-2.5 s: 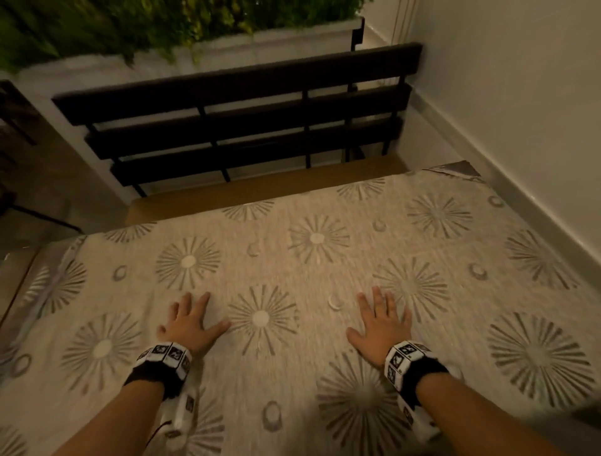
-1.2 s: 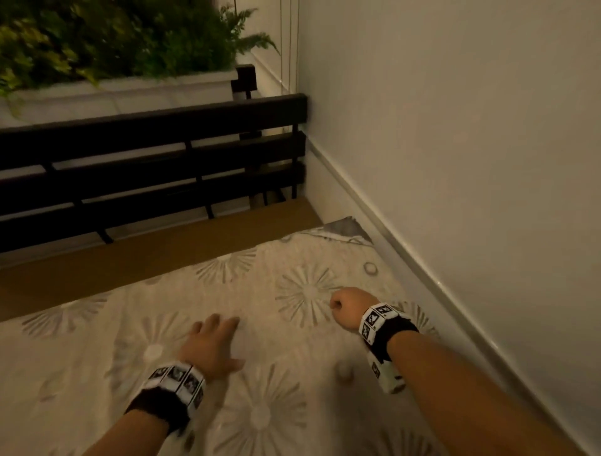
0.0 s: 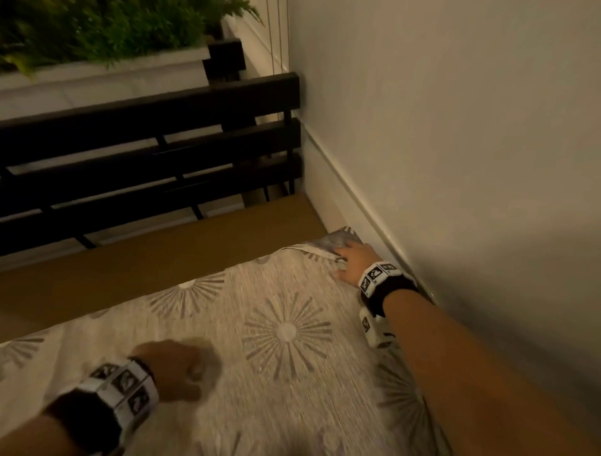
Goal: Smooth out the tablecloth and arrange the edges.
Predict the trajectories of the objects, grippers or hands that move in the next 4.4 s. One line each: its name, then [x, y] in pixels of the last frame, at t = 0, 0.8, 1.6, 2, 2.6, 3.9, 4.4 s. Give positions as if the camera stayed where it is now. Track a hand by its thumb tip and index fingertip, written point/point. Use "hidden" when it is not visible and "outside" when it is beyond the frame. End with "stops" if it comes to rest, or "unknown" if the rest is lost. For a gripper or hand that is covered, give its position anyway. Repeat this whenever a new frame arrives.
beige sunburst-patterned tablecloth: [216, 367] [263, 348] [249, 367] [143, 421] outside outside outside
left hand: [206, 395]/[201, 367] [287, 255]/[289, 251] [270, 347]/[259, 301] [234, 398]/[220, 356] outside outside outside
right hand: [331, 276]/[331, 248] [338, 289]/[335, 278] [348, 311]/[342, 282] [348, 309]/[345, 283] outside outside outside

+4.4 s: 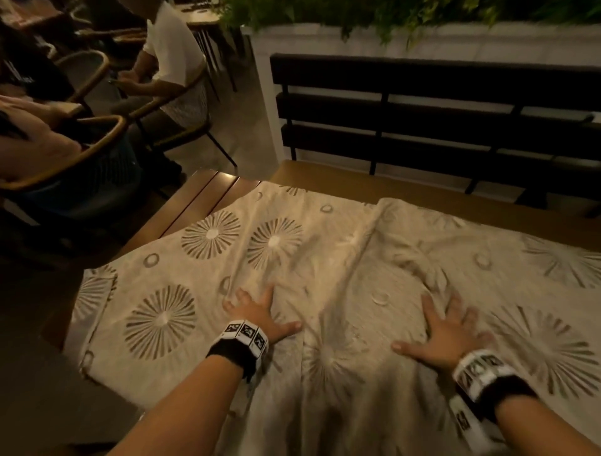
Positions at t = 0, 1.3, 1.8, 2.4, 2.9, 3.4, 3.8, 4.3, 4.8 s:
beige sunburst-patterned tablecloth: [347, 310] [391, 323] [382, 326] [379, 336] [341, 334] [292, 306] [255, 303] [217, 276] [193, 274]
left hand: [302, 326]/[269, 285] [389, 274]/[384, 250] [288, 303]/[281, 266] [301, 327]/[272, 301] [247, 307]/[226, 278] [209, 350]/[192, 311] [92, 336]/[52, 345] [52, 332]/[49, 345] [18, 317]/[18, 321]
right hand: [390, 344]/[426, 292] [418, 364]/[457, 386] [455, 305]/[498, 284] [458, 315]/[479, 330] [388, 305]/[442, 303] [283, 301]/[305, 260] [198, 301]/[202, 275] [157, 291]/[161, 267] [152, 281]/[155, 257]

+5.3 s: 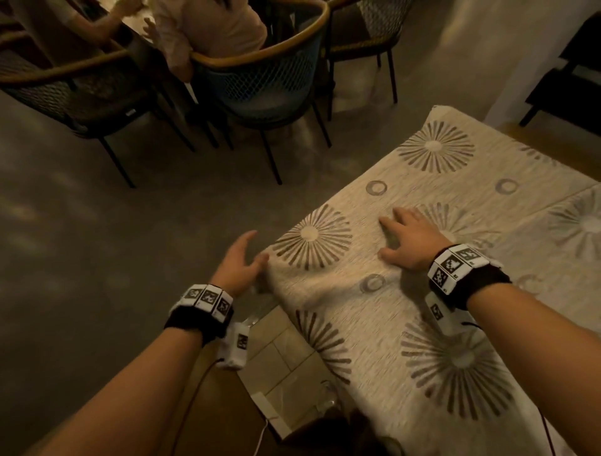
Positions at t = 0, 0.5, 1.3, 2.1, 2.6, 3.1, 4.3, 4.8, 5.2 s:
beige sunburst-patterned tablecloth: [446, 277] [466, 283] [514, 269] [528, 297] [554, 354] [573, 401] outside outside outside
left hand: [266, 254]/[254, 234] [264, 249]/[264, 254] [427, 143]/[405, 150] [433, 153]/[447, 134] [404, 217]/[405, 189] [306, 283]/[304, 254] outside outside outside
right hand: [378, 251]/[381, 213] [432, 215]/[447, 191] [452, 229]/[490, 195] [460, 235]/[497, 210] [467, 309]/[497, 279] [479, 429]/[516, 391] outside outside outside

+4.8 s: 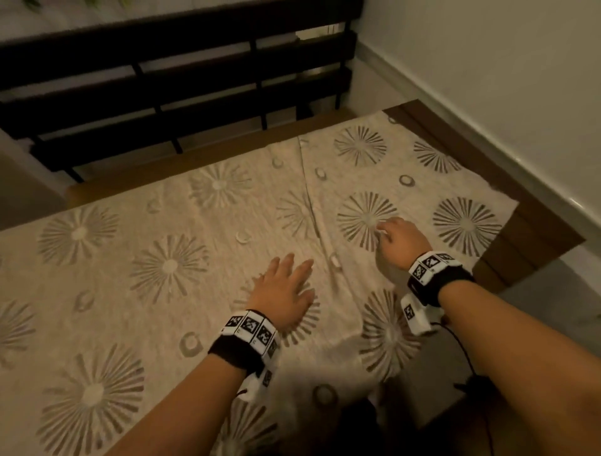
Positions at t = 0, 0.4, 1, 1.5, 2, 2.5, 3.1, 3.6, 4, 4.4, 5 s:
beige sunburst-patterned tablecloth: [239, 273] [306, 240] [352, 222] [356, 210] [380, 201] [421, 174] [438, 177] [434, 174] [411, 183] [363, 200] [356, 159]
left hand: [312, 290]/[308, 261] [386, 239]/[373, 222] [431, 248]/[421, 223] [434, 252]/[424, 225] [478, 226]/[466, 218] [583, 214]/[568, 209] [565, 218]/[572, 203] [566, 222]/[545, 218] [515, 186]/[505, 169] [394, 175]/[379, 166] [371, 119]/[354, 116]
right hand: [379, 234]/[377, 232] [444, 223]/[443, 205] [466, 202]/[465, 190] [473, 207]/[489, 190] [522, 225]/[523, 211] [573, 239]/[575, 244] [586, 253]/[583, 255] [592, 223]/[572, 240] [585, 214]/[570, 230] [470, 166]/[459, 161] [389, 123]/[377, 116]

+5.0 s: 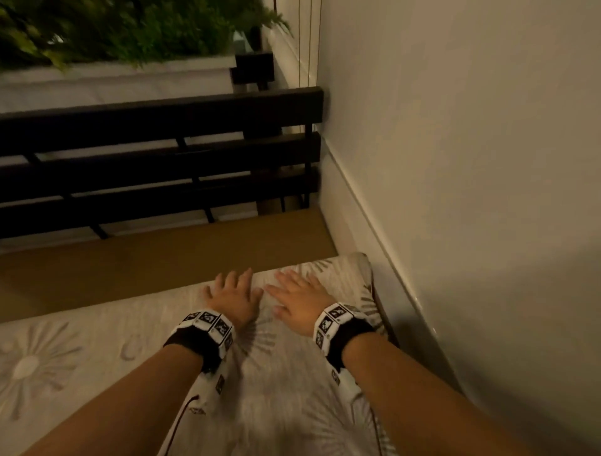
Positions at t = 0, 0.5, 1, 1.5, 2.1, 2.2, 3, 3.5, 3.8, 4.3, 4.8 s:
beige sunburst-patterned tablecloth: [202, 362] [203, 371] [145, 441] outside outside outside outside outside outside outside outside
left hand: [260, 285]/[248, 268] [259, 286]/[247, 272] [254, 311]/[239, 283] outside/[157, 443] outside outside outside unknown
right hand: [276, 305]/[269, 282] [298, 299]/[294, 273] [267, 366]/[269, 331] outside outside outside outside outside outside outside outside

